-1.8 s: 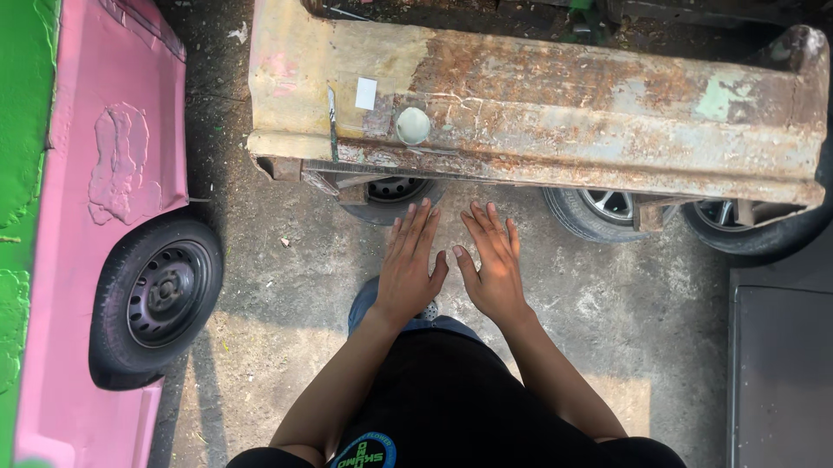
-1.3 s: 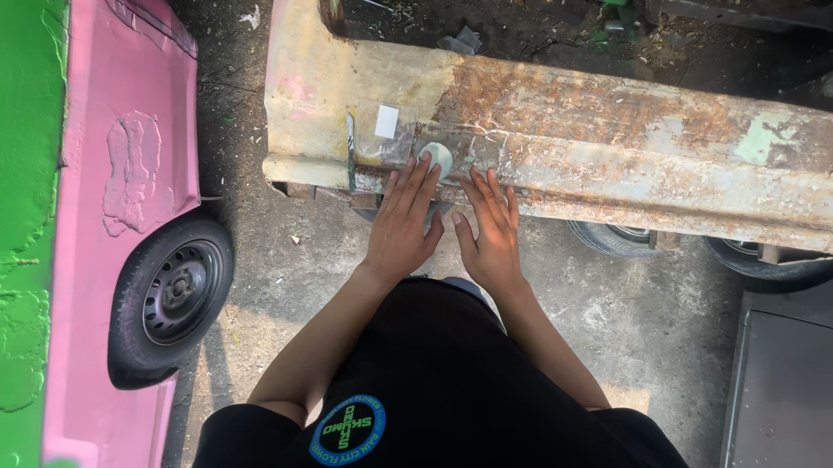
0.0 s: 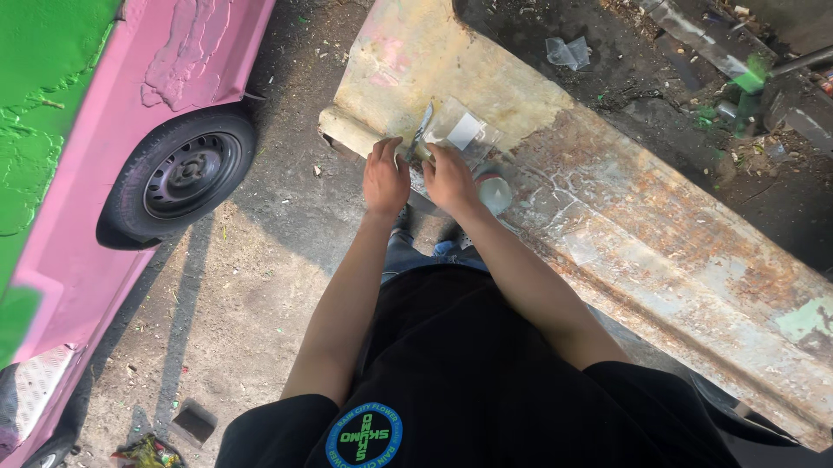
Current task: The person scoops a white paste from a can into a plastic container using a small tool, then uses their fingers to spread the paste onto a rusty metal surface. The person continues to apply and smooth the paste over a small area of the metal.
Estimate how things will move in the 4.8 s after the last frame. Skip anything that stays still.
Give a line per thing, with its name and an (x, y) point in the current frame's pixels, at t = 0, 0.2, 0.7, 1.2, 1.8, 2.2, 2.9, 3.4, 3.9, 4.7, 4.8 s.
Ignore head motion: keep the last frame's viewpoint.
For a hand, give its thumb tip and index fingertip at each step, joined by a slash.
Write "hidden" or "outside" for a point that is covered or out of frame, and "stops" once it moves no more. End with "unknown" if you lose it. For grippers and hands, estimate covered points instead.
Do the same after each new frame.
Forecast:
red cup of pale paste: (493, 195) (493, 195) (493, 195) (498, 204) (517, 195) (517, 212) (524, 211) (519, 220) (521, 217) stops
green-handled knife: (416, 139) (414, 145) (439, 154) (535, 206) (572, 235) (570, 236) (576, 247) (549, 247) (533, 247) (568, 242) (570, 238)
left hand: (404, 144)/(403, 118) (404, 138)/(409, 117) (441, 172)/(444, 138) (504, 230)/(514, 165) (516, 222)/(534, 164) (512, 236)/(534, 182) (521, 238)/(545, 180) (520, 249)/(541, 192) (527, 247)/(539, 189) (523, 244)/(547, 187) (525, 245)/(550, 188)
right hand: (415, 152)/(421, 129) (400, 135)/(409, 132) (430, 143)/(438, 136) (542, 214)/(547, 195) (578, 250)/(571, 234) (573, 229)/(571, 223) (582, 236)/(562, 231) (545, 241)/(542, 235) (531, 242)/(529, 234) (568, 232)/(555, 233) (573, 228)/(559, 225)

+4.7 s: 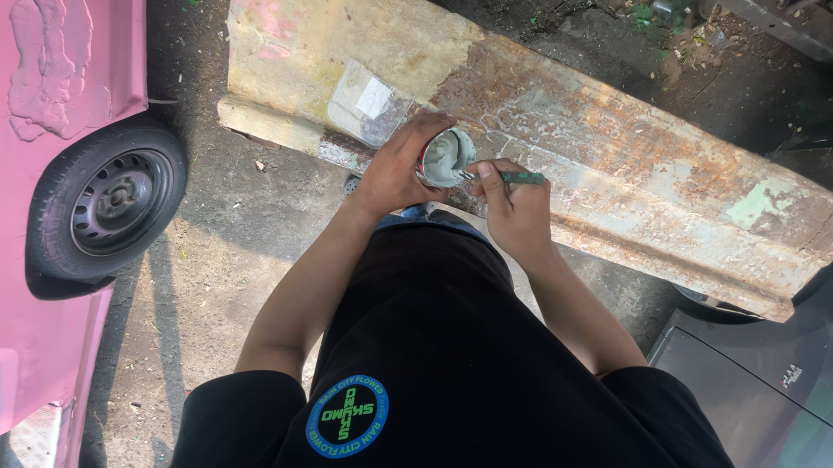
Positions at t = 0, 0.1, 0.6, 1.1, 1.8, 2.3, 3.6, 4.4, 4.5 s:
red cup of pale paste: (446, 157) (446, 158) (439, 159) (444, 169) (442, 167) (443, 171) (446, 156) (439, 172) (433, 169)
green-handled knife: (495, 175) (494, 172) (495, 171) (474, 173) (458, 189) (461, 183) (497, 182) (468, 193) (473, 200)
left hand: (447, 189)/(450, 121) (449, 189)/(452, 122) (446, 190)/(443, 124) (455, 197)/(454, 129) (458, 200)/(451, 133) (448, 201)/(455, 134) (451, 191)/(450, 119) (441, 203)/(447, 138) (436, 200)/(440, 132)
right hand: (482, 165)/(472, 169) (484, 159)/(472, 160) (480, 162)/(470, 160) (452, 164)/(450, 157) (442, 185)/(439, 181) (443, 181)/(436, 173) (486, 170)/(469, 174) (449, 194)/(443, 181) (450, 202)/(445, 191)

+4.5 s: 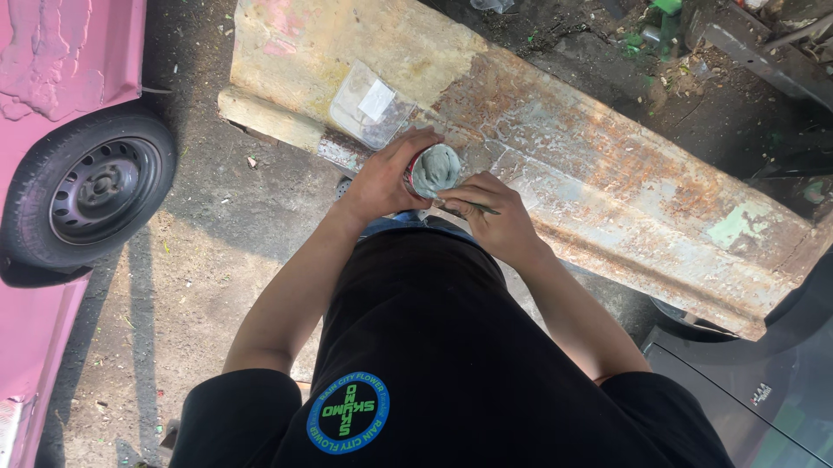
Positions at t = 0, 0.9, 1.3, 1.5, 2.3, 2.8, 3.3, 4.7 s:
red cup of pale paste: (432, 172) (432, 168) (432, 169) (436, 166) (434, 159) (427, 158) (433, 157) (428, 148)
green-handled knife: (470, 204) (450, 179) (473, 171) (475, 161) (459, 188) (467, 205) (495, 166) (486, 188)
left hand: (432, 202)/(441, 136) (434, 202)/(441, 134) (431, 202)/(441, 134) (431, 199)/(444, 129) (437, 195)/(439, 125) (425, 191)/(431, 123) (431, 193)/(437, 125) (426, 183)/(434, 112)
right hand: (447, 205)/(442, 193) (435, 172)/(432, 166) (453, 170)/(450, 162) (464, 152)/(462, 153) (448, 184)/(444, 174) (458, 214)/(448, 197) (500, 155)/(484, 160) (489, 180)/(475, 180)

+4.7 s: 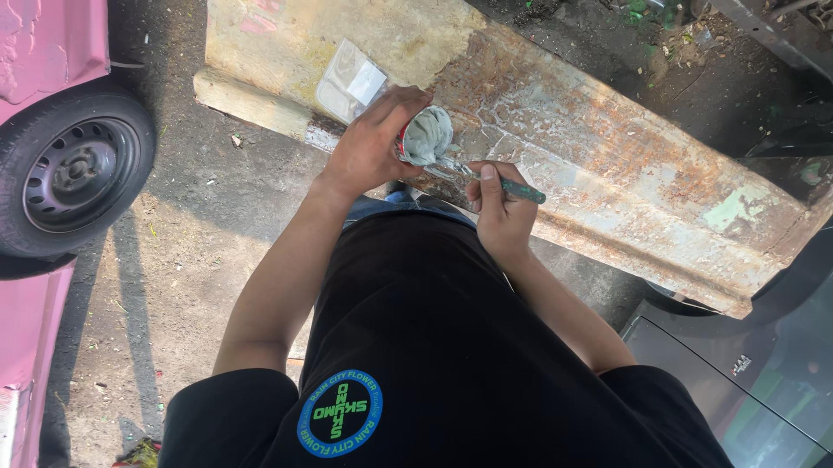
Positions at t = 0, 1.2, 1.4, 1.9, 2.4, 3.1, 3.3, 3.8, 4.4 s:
red cup of pale paste: (423, 135) (430, 150) (433, 151) (441, 162) (435, 172) (442, 160) (440, 165) (433, 153) (440, 160)
green-handled knife: (484, 178) (504, 153) (507, 139) (496, 131) (484, 197) (494, 134) (475, 149) (501, 196) (472, 160)
left hand: (421, 172)/(429, 97) (426, 187)/(441, 122) (434, 188)/(442, 126) (435, 201)/(450, 135) (421, 209)/(449, 146) (436, 197)/(454, 132) (429, 206)/(456, 142) (425, 196)/(448, 127) (434, 197)/(458, 130)
right hand: (487, 170)/(472, 169) (503, 140)/(488, 141) (511, 124)/(498, 133) (475, 127)/(470, 129) (471, 197)/(461, 186) (473, 126)/(469, 128) (454, 152)/(452, 143) (474, 203)/(467, 184) (458, 158)/(454, 150)

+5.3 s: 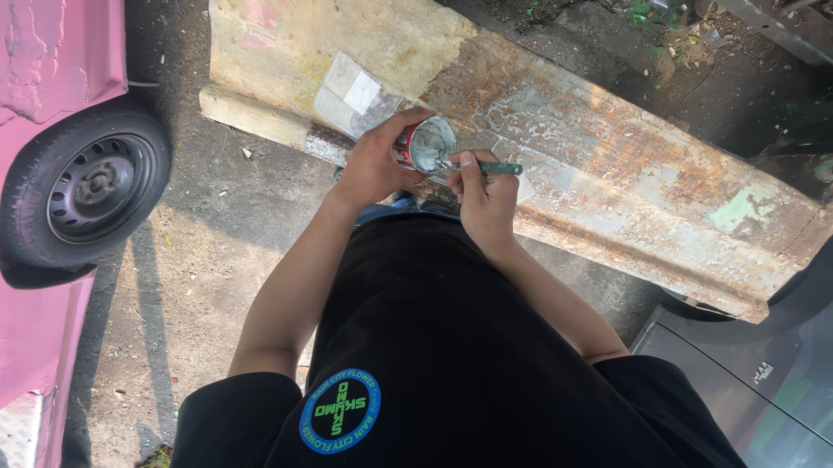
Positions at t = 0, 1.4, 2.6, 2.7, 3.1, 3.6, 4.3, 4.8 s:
red cup of pale paste: (427, 144) (428, 153) (419, 161) (422, 160) (407, 156) (401, 170) stops
green-handled knife: (478, 166) (482, 170) (487, 151) (486, 150) (518, 152) (479, 195) (498, 161) (490, 178)
left hand: (428, 179)/(430, 113) (431, 187)/(430, 122) (420, 199)/(429, 131) (420, 200)/(431, 130) (407, 194)/(415, 128) (391, 215)/(414, 143) (397, 210)/(413, 138) (400, 201)/(413, 132)
right hand: (464, 155)/(452, 160) (472, 156)/(457, 167) (497, 142)/(481, 145) (494, 140)/(480, 143) (522, 146)/(505, 145) (471, 212)/(469, 197) (501, 154)/(494, 154) (486, 174)/(479, 173)

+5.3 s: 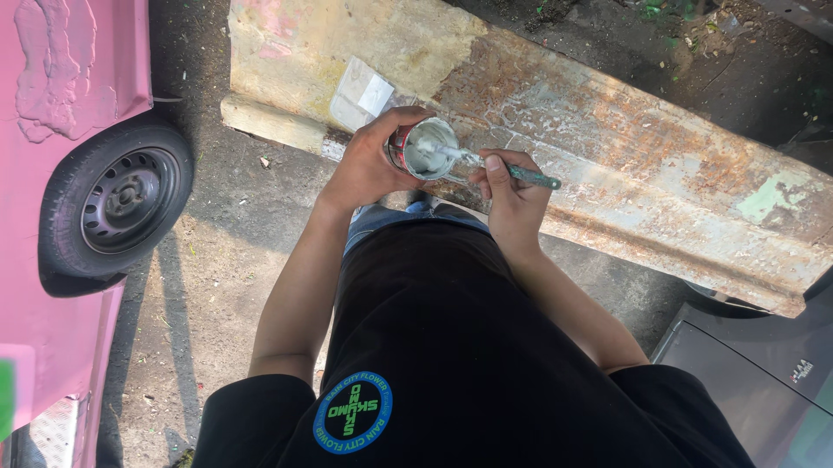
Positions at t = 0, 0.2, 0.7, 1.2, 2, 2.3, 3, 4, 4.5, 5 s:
red cup of pale paste: (424, 148) (420, 151) (425, 170) (422, 187) (425, 175) (425, 173) (433, 167) (433, 178) (429, 172) (440, 180)
green-handled knife: (498, 166) (473, 195) (461, 169) (451, 221) (482, 178) (483, 179) (483, 179) (467, 195) (445, 184) (484, 157)
left hand: (430, 187)/(428, 117) (424, 191)/(426, 119) (420, 212)/(444, 141) (408, 228)/(439, 163) (415, 215)/(436, 146) (415, 214)/(436, 148) (425, 198)/(443, 135) (425, 213)/(446, 146) (425, 211)/(445, 143) (428, 215)/(452, 146)
right hand: (488, 161)/(480, 156) (459, 202)/(460, 189) (435, 170)/(437, 161) (443, 235)/(431, 226) (458, 183)/(455, 174) (464, 176)/(458, 172) (468, 167)/(455, 175) (447, 196)/(445, 190) (428, 191)/(426, 182) (461, 163)/(458, 154)

